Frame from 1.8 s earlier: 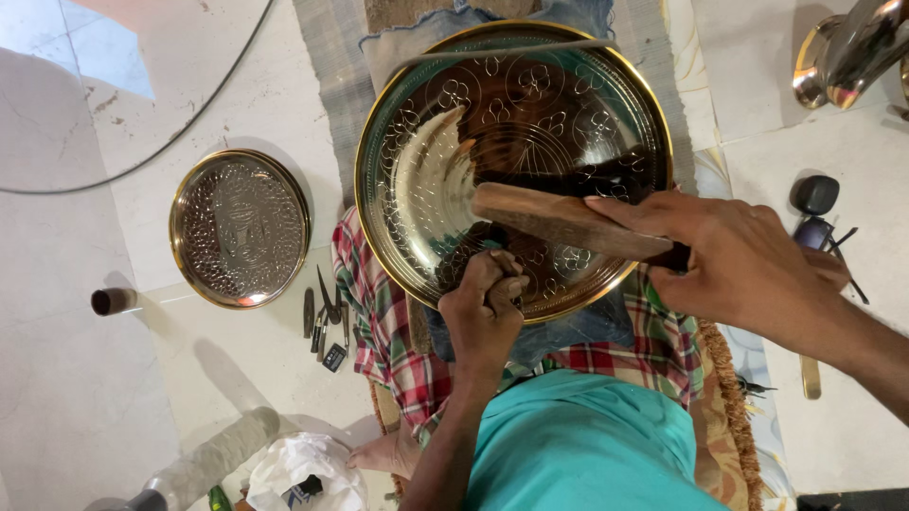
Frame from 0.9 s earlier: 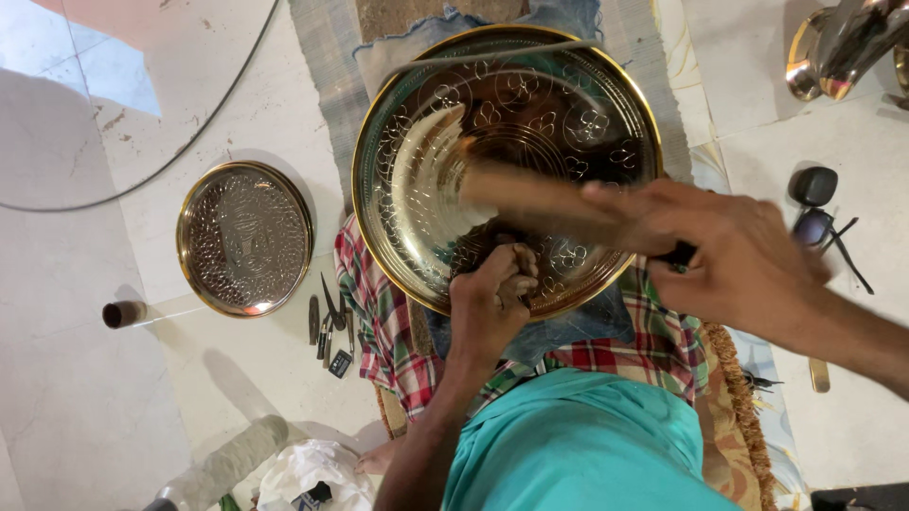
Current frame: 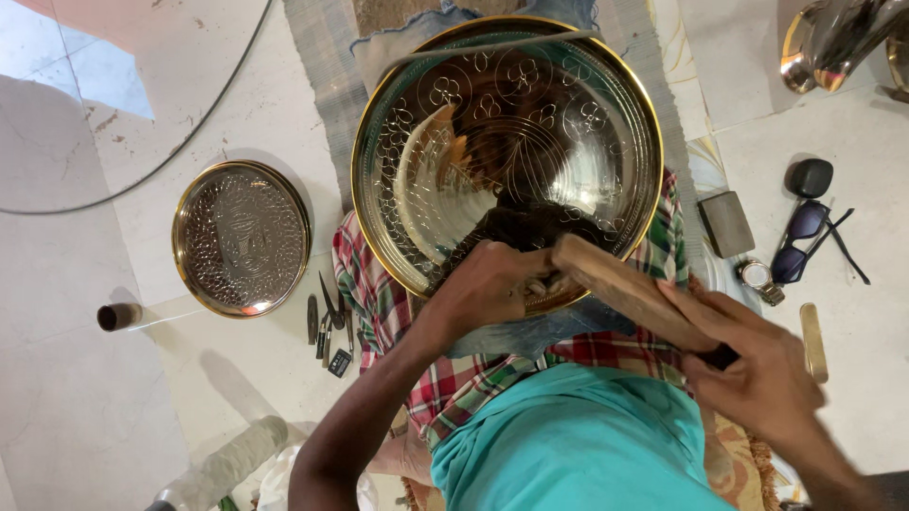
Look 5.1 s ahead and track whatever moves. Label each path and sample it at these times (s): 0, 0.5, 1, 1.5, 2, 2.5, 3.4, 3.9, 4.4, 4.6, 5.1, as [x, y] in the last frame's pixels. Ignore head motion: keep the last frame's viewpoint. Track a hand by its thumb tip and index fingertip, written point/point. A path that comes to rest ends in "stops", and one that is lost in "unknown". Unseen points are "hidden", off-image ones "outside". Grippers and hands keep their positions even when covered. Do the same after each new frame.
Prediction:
flat wooden mallet stick: [689, 328] [675, 372] [678, 368] [707, 297] [663, 222] [645, 216] [678, 228] [686, 260] [668, 318] [669, 336] [670, 324]
small metal engraving chisel: [548, 270] [573, 265] [576, 270] [555, 260] [512, 258] [501, 263] [532, 255] [545, 259] [608, 363] [617, 376] [561, 302]
left hand: [535, 286]/[560, 268] [535, 267]/[573, 261] [539, 272]/[589, 264] [533, 274]/[567, 248] [512, 280]/[516, 247] [508, 270]/[510, 263] [519, 277]/[536, 250] [526, 287]/[550, 249] [580, 353]/[614, 356] [582, 379]/[627, 373] [554, 307]/[578, 313]
right hand: [684, 354]/[685, 284] [652, 392]/[681, 324] [657, 384]/[690, 323] [690, 327]/[691, 254] [715, 272]/[630, 223] [649, 257]/[576, 171] [682, 276]/[618, 199] [668, 293]/[642, 203] [627, 359]/[627, 327] [624, 366]/[624, 339] [616, 347]/[632, 309]

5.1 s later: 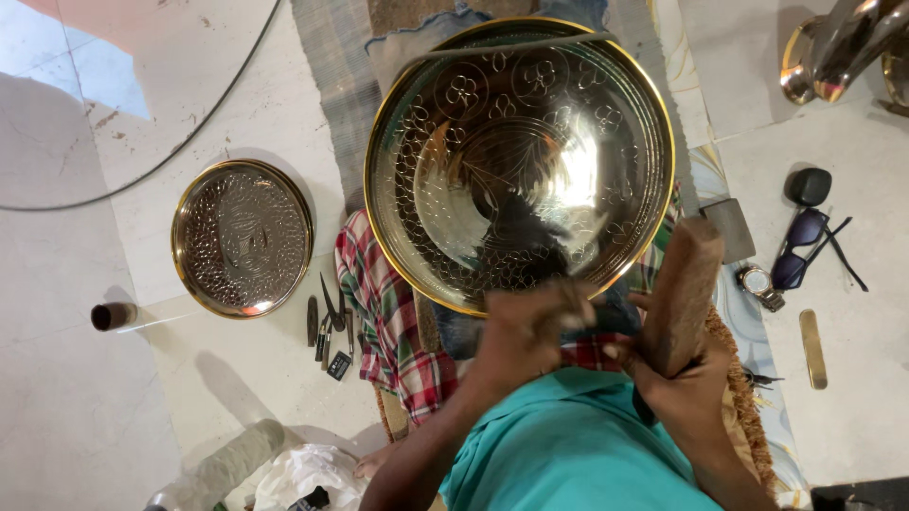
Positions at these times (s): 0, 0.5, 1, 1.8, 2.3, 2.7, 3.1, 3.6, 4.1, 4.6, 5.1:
flat wooden mallet stick: [672, 329] [655, 292] [690, 234] [691, 368] [675, 384] [684, 381] [705, 335] [707, 322] [679, 270] [706, 254] [702, 360]
small metal engraving chisel: [565, 305] [532, 260] [535, 261] [584, 280] [596, 285] [589, 286] [575, 269] [552, 262] [536, 252] [552, 255] [578, 272]
left hand: [558, 310]/[582, 316] [523, 277]/[537, 257] [529, 276]/[544, 255] [560, 291]/[589, 275] [566, 288]/[604, 285] [565, 292]/[608, 282] [554, 281]/[582, 263] [535, 276]/[557, 257] [523, 260]/[543, 242] [529, 267]/[562, 242] [545, 283]/[589, 265]
right hand: [618, 352]/[634, 314] [649, 321]/[642, 238] [693, 276]/[626, 205] [680, 386]/[700, 329] [655, 398]/[694, 344] [672, 390]/[709, 339] [680, 354]/[701, 277] [703, 348]/[688, 290] [657, 302]/[654, 218] [691, 285]/[677, 196] [678, 366]/[702, 301]

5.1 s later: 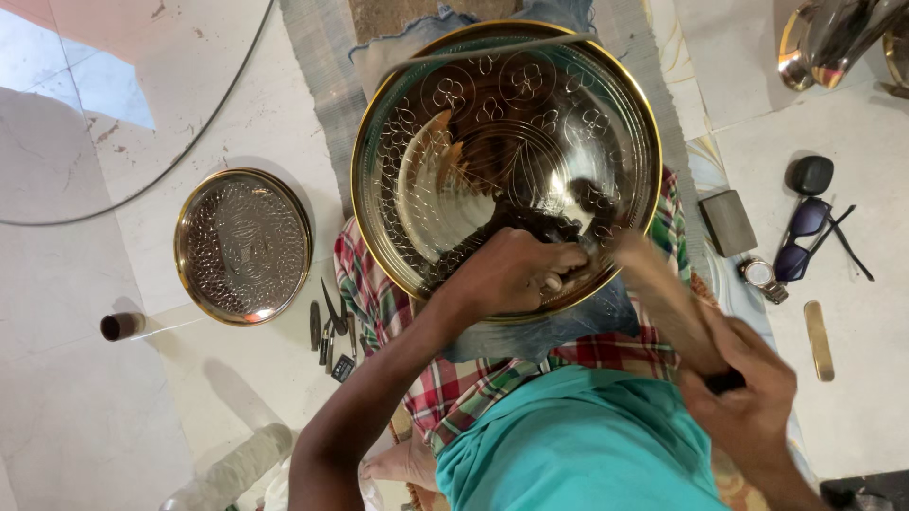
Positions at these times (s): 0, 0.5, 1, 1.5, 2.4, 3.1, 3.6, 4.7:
flat wooden mallet stick: [704, 355] [667, 392] [692, 356] [682, 268] [650, 252] [652, 224] [694, 256] [692, 370]
small metal engraving chisel: [577, 270] [591, 278] [576, 270] [544, 258] [512, 250] [522, 246] [541, 247] [587, 267]
left hand: [544, 282]/[587, 262] [550, 273]/[604, 272] [557, 276]/[593, 265] [522, 274]/[550, 237] [513, 259]/[519, 244] [524, 271]/[531, 240] [533, 257]/[558, 229] [562, 261]/[601, 259]
right hand: [680, 361]/[702, 295] [647, 405]/[677, 348] [674, 358]/[705, 305] [681, 298]/[664, 224] [651, 285]/[616, 204] [651, 252]/[604, 167] [685, 289]/[646, 200] [664, 377]/[707, 331]

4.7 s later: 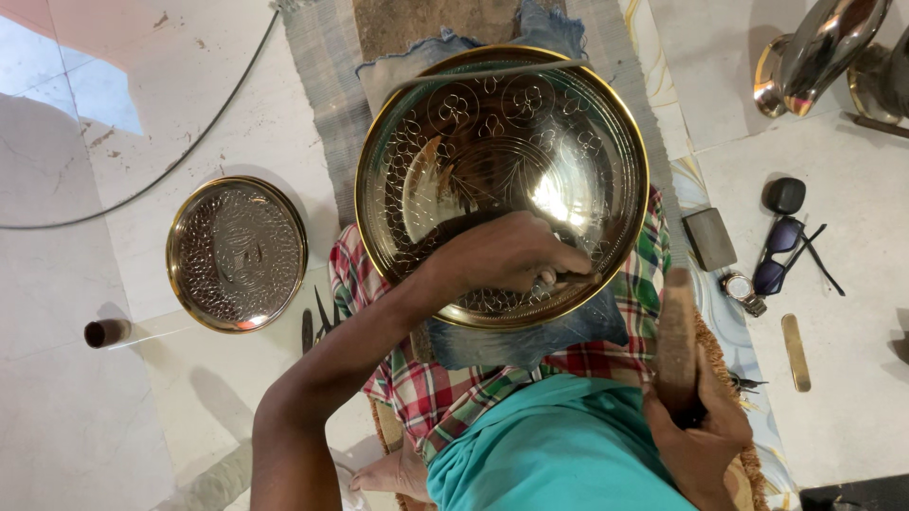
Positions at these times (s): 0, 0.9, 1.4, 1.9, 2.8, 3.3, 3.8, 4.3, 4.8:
flat wooden mallet stick: [677, 380] [683, 270] [663, 240] [652, 323] [683, 327] [654, 236] [674, 212] [618, 216] [612, 216]
small metal engraving chisel: [578, 278] [533, 259] [524, 260] [553, 255] [563, 264] [512, 256] [502, 267] stops
left hand: [554, 272]/[591, 271] [512, 275]/[537, 241] [514, 278]/[527, 241] [515, 274]/[556, 248] [524, 272]/[571, 255] [512, 284]/[511, 250] [511, 283]/[506, 261] [503, 280]/[503, 259] [511, 286]/[510, 261]
right hand: [651, 387]/[692, 342] [662, 293]/[651, 212] [654, 270]/[606, 194] [630, 350]/[645, 278] [663, 347]/[672, 283] [655, 275]/[601, 188] [660, 251]/[572, 184] [637, 253]/[557, 184] [647, 253]/[544, 197]

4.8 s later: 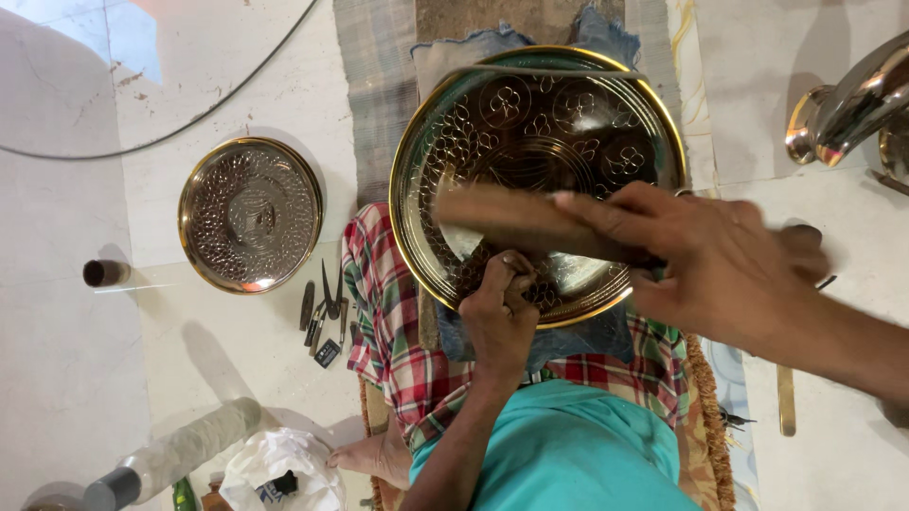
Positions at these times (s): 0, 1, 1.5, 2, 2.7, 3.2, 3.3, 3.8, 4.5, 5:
flat wooden mallet stick: [632, 236] [688, 261] [656, 354] [674, 362] [685, 247] [679, 233] [625, 233] [681, 250] [678, 339] [670, 291]
small metal engraving chisel: [513, 265] [536, 274] [552, 262] [570, 274] [512, 265] [507, 280] [503, 272] [505, 277] [539, 260] [526, 267]
left hand: [517, 289]/[521, 264] [520, 290]/[542, 267] [516, 272]/[564, 252] [520, 270]/[582, 263] [511, 289]/[513, 251] [509, 291]/[502, 259] [507, 292]/[503, 259] [508, 292]/[504, 251] [507, 275]/[544, 254] [507, 279]/[535, 253]
right hand: [660, 277]/[567, 207] [676, 299]/[625, 215] [630, 376]/[658, 310] [652, 369]/[687, 316] [676, 288]/[619, 213] [656, 275]/[562, 215] [644, 274]/[556, 202] [670, 291]/[606, 214] [661, 365]/[662, 291] [658, 313]/[643, 240]

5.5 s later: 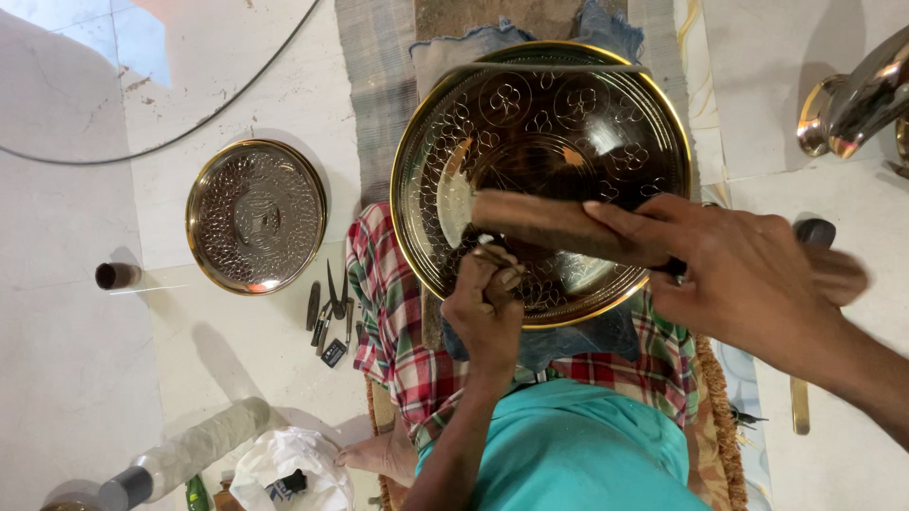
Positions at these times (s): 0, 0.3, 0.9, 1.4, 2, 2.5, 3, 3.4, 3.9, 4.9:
flat wooden mallet stick: [665, 246] [646, 257] [652, 229] [636, 238] [652, 277] [676, 249] [704, 271] [668, 359] [683, 350] [684, 263]
small metal engraving chisel: [491, 251] [503, 258] [513, 271] [520, 264] [523, 254] [524, 267] [558, 261] [582, 268] [576, 267] [528, 259]
left hand: [507, 279]/[508, 257] [513, 275]/[511, 257] [520, 290]/[516, 252] [520, 296]/[523, 266] [525, 265]/[531, 252] [521, 272]/[533, 252] [529, 275]/[565, 250] [531, 266]/[596, 262] [529, 268]/[588, 258] [519, 274]/[529, 242]
right hand: [676, 284]/[617, 205] [645, 289]/[594, 208] [645, 266]/[557, 203] [652, 280]/[561, 212] [643, 303]/[624, 219] [659, 277]/[602, 207] [683, 296]/[688, 212] [645, 381]/[668, 313] [673, 364]/[696, 304] [683, 298]/[627, 222]

